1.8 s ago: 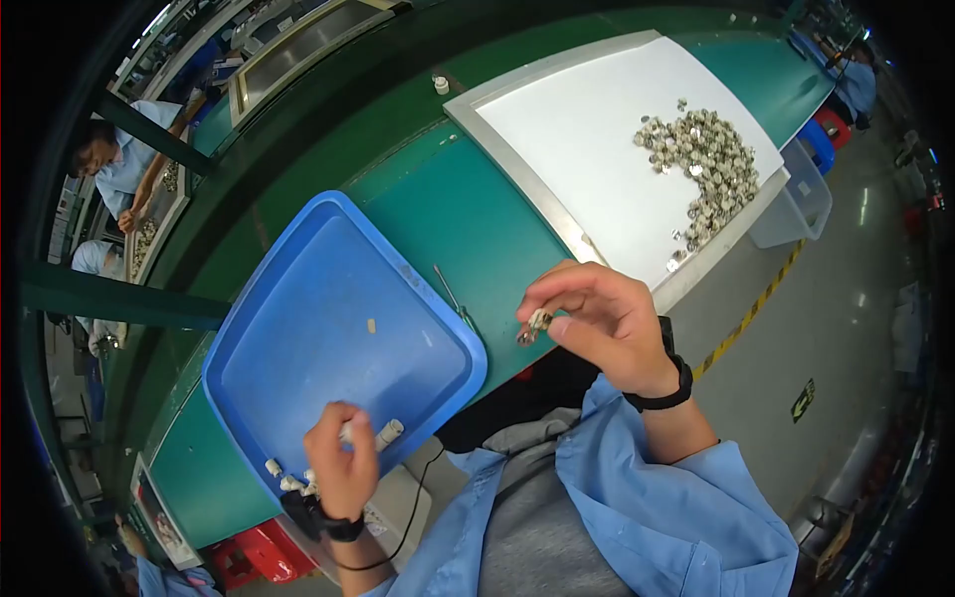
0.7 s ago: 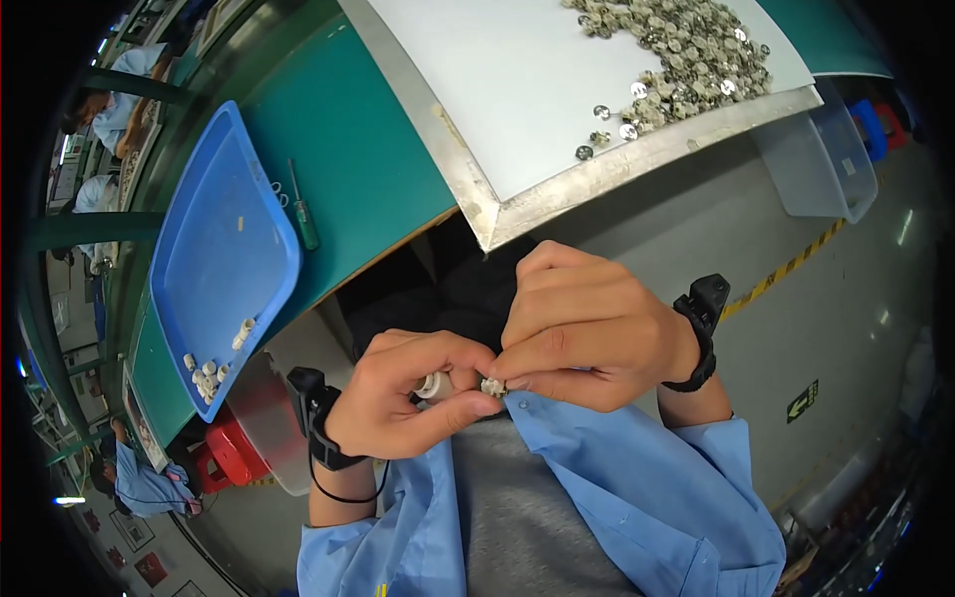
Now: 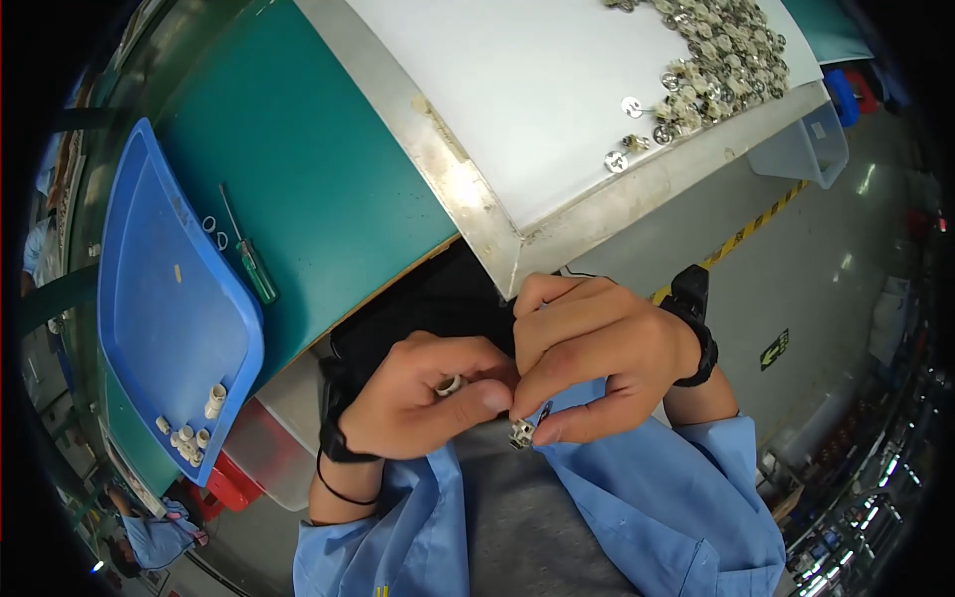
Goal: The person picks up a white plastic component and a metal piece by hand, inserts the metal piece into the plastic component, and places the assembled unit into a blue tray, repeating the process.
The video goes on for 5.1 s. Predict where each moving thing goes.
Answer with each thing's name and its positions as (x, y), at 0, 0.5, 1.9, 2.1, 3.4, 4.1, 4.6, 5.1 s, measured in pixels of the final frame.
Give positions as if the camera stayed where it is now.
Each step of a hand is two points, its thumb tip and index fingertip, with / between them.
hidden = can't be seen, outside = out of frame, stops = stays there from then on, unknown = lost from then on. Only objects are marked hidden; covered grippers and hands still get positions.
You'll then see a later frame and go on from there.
white plastic socket housing: (448, 385) (417, 428) (441, 304) (465, 344) (454, 347) (395, 377) (420, 384) (429, 377)
metal contact insert: (524, 431) (471, 411) (486, 298) (472, 335) (454, 334) (388, 359) (405, 368) (417, 362)
left hand: (514, 430)/(510, 410) (461, 421)/(453, 401) (426, 303)/(397, 249) (443, 338)/(413, 291) (424, 352)/(391, 334) (355, 391)/(336, 380) (368, 384)/(421, 372) (386, 382)/(437, 380)
right hand: (530, 431)/(520, 408) (465, 428)/(463, 391) (460, 284)/(452, 255) (452, 316)/(450, 292) (418, 383)/(404, 301) (379, 391)/(349, 348) (385, 379)/(368, 350) (401, 382)/(387, 352)

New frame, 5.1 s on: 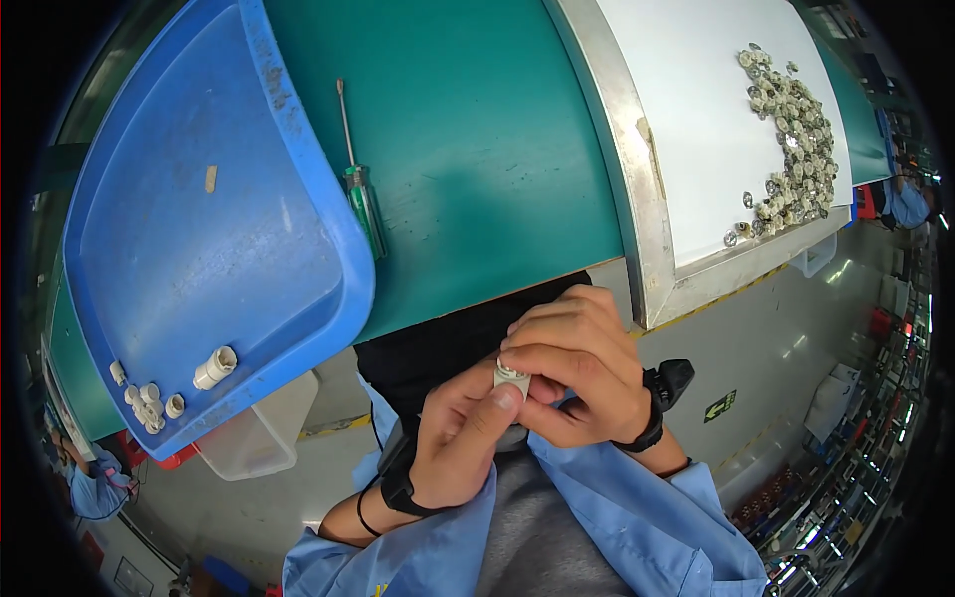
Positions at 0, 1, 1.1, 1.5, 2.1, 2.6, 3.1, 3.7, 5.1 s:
white plastic socket housing: (510, 384) (480, 346) (481, 352) (477, 337) (480, 332) (350, 212) outside outside outside
metal contact insert: (509, 367) (477, 328) (478, 335) (475, 320) (478, 315) (396, 178) outside outside outside
left hand: (497, 387)/(544, 391) (477, 342)/(506, 341) (475, 350)/(504, 347) (478, 333)/(509, 332) (482, 340)/(512, 337) (391, 271)/(404, 207) outside unknown
right hand: (502, 389)/(514, 356) (477, 359)/(476, 308) (476, 359)/(475, 309) (477, 346)/(475, 304) (471, 350)/(477, 302) (701, 349)/(713, 316) (791, 173)/(800, 152) (794, 159)/(794, 150) (775, 195)/(779, 162)

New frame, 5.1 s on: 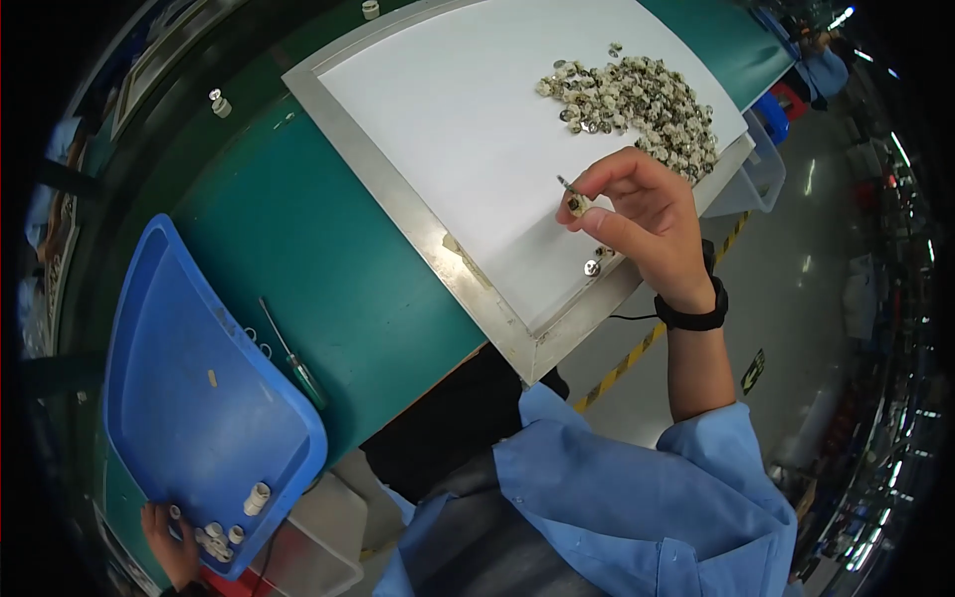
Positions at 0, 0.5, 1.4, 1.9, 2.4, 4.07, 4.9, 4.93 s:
white plastic socket housing: (175, 512) (374, 507) (436, 460) (422, 461) (426, 459) (437, 431) (463, 446) (460, 443)
metal contact insert: (575, 199) (475, 398) (439, 426) (447, 427) (450, 427) (445, 421) (450, 435) (448, 432)
left hand: (164, 519)/(155, 504) (409, 524)/(408, 490) (418, 435)/(454, 412) (434, 436)/(453, 421) (435, 446)/(448, 416) (449, 440)/(417, 405) (468, 449)/(475, 428) (467, 450)/(475, 429)
right hand: (590, 216)/(580, 184) (497, 407)/(463, 379) (466, 424)/(453, 413) (468, 415)/(456, 405) (468, 430)/(443, 401) (457, 444)/(437, 412) (450, 453)/(446, 429) (449, 453)/(447, 430)

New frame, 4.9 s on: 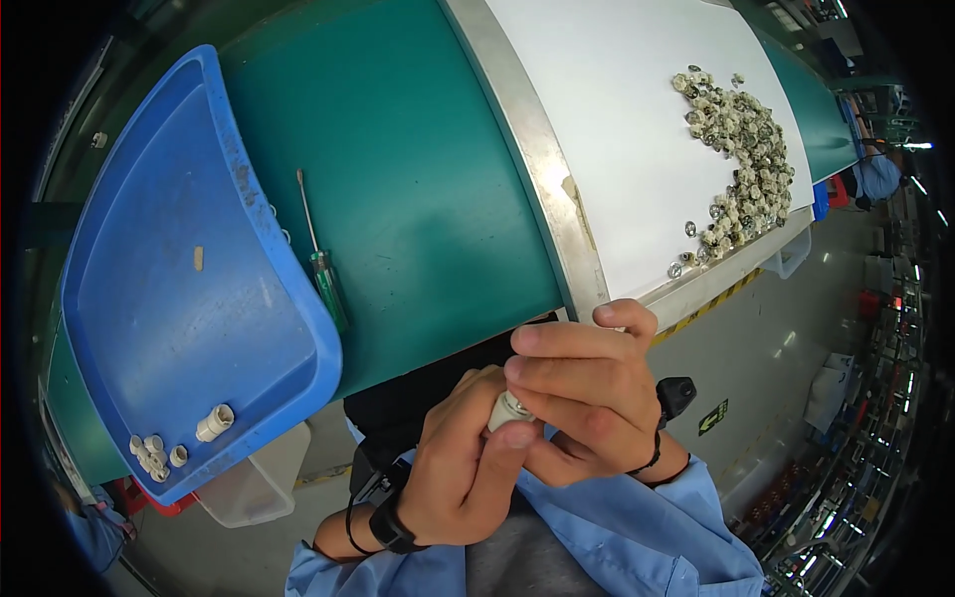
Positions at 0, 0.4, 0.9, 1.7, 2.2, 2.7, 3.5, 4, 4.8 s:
white plastic socket housing: (506, 413) (441, 433) (432, 389) (435, 390) (433, 384) (353, 377) outside outside hidden
metal contact insert: (516, 401) (434, 418) (426, 375) (429, 376) (427, 371) (340, 305) outside outside hidden
metal contact insert: hidden hidden hidden hidden hidden hidden hidden (551, 414) (428, 450)
left hand: (531, 427)/(533, 402) (433, 434)/(471, 428) (410, 388)/(459, 395) (413, 388)/(462, 393) (412, 388)/(462, 395) (375, 392)/(375, 318) outside (413, 501)/(413, 450) (432, 469)/(410, 440)
right hand: (505, 425)/(520, 399) (446, 433)/(440, 401) (435, 404)/(435, 355) (433, 399)/(439, 354) (437, 396)/(437, 349) (636, 403)/(650, 373) (735, 169)/(739, 157) (587, 438)/(549, 379) (463, 439)/(446, 440)

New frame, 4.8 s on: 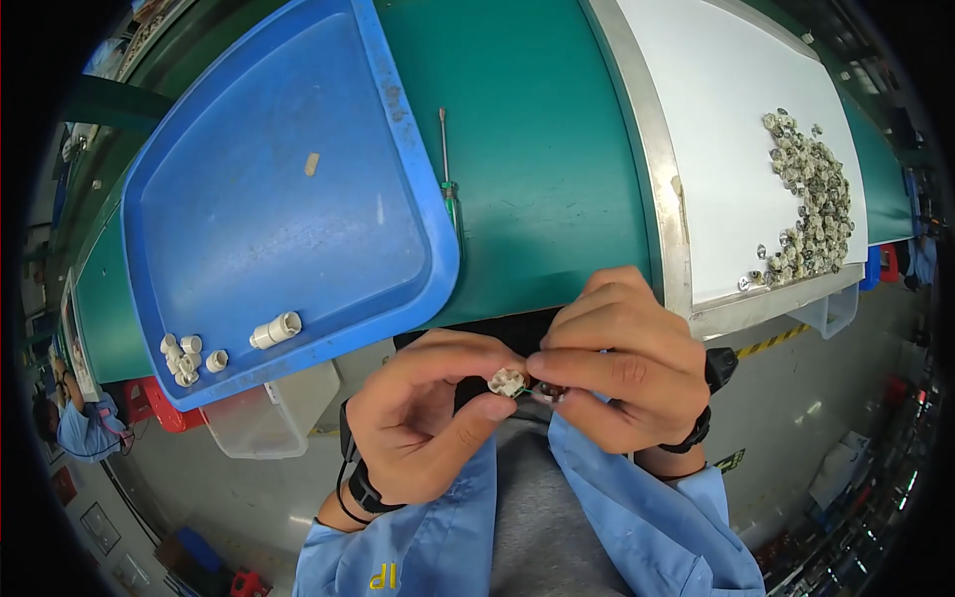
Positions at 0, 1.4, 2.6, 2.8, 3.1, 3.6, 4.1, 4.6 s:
white plastic socket housing: (284, 325) (284, 325) (432, 411) (483, 407) (516, 397) (542, 373) (575, 376) (582, 401)
metal contact insert: (516, 384) (515, 424) (489, 397) (526, 397) (539, 393) (564, 362) (596, 370) (608, 392)
left hand: (511, 406)/(504, 368) (493, 443)/(468, 391) (434, 421)/(424, 374) (486, 422)/(476, 371) (518, 410)/(515, 355) (554, 386)/(547, 333) (582, 391)/(582, 332) (591, 415)/(594, 357)
right hand: (548, 382)/(543, 371) (523, 435)/(510, 414) (491, 405)/(502, 381) (523, 400)/(534, 380) (549, 395)/(552, 378) (570, 386)/(567, 344) (582, 379)/(595, 351) (600, 402)/(615, 375)

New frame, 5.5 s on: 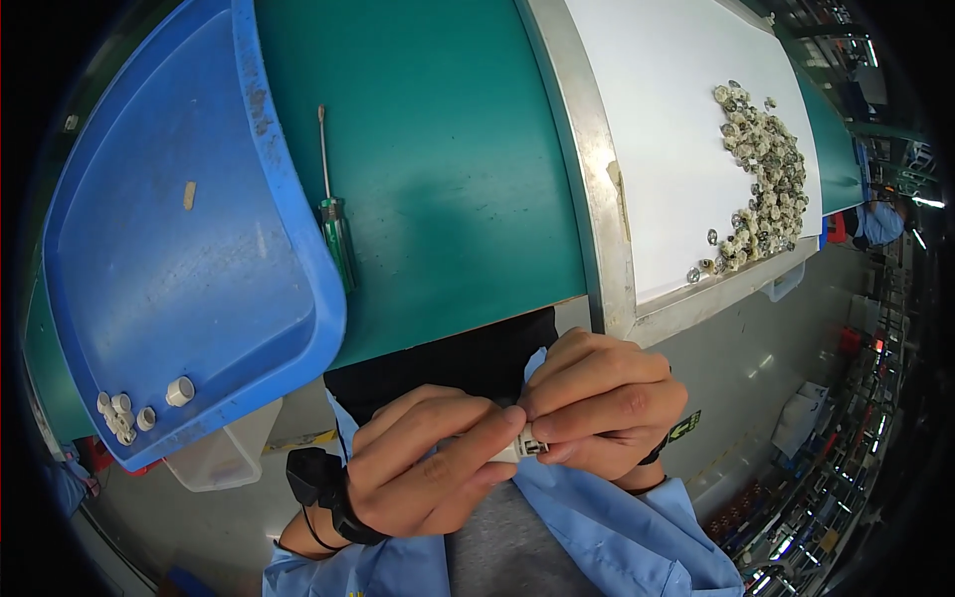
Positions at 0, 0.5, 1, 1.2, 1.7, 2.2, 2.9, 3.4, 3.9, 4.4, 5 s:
white plastic socket housing: (507, 449) (506, 442) (508, 425) (499, 432) (490, 435) (507, 474) (498, 476) (461, 431) (432, 386) (433, 371) (434, 380)
metal contact insert: (531, 442) (529, 435) (530, 411) (520, 417) (505, 419) (529, 469) (516, 464) (474, 416) (424, 368) (430, 359) (432, 371)
left hand: (517, 458)/(519, 412) (513, 451)/(514, 406) (530, 440)/(507, 392) (539, 440)/(507, 399) (521, 431)/(489, 397) (528, 454)/(505, 429) (532, 459)/(505, 433) (488, 427)/(465, 399) (430, 384)/(451, 378) (441, 375)/(462, 374) (440, 372)/(459, 371)
right hand: (527, 454)/(538, 427) (519, 452)/(533, 425) (479, 424)/(536, 391) (480, 425)/(530, 403) (484, 410)/(512, 402) (534, 478)/(533, 446) (531, 493)/(517, 452) (482, 461)/(478, 399) (427, 390)/(436, 345) stops

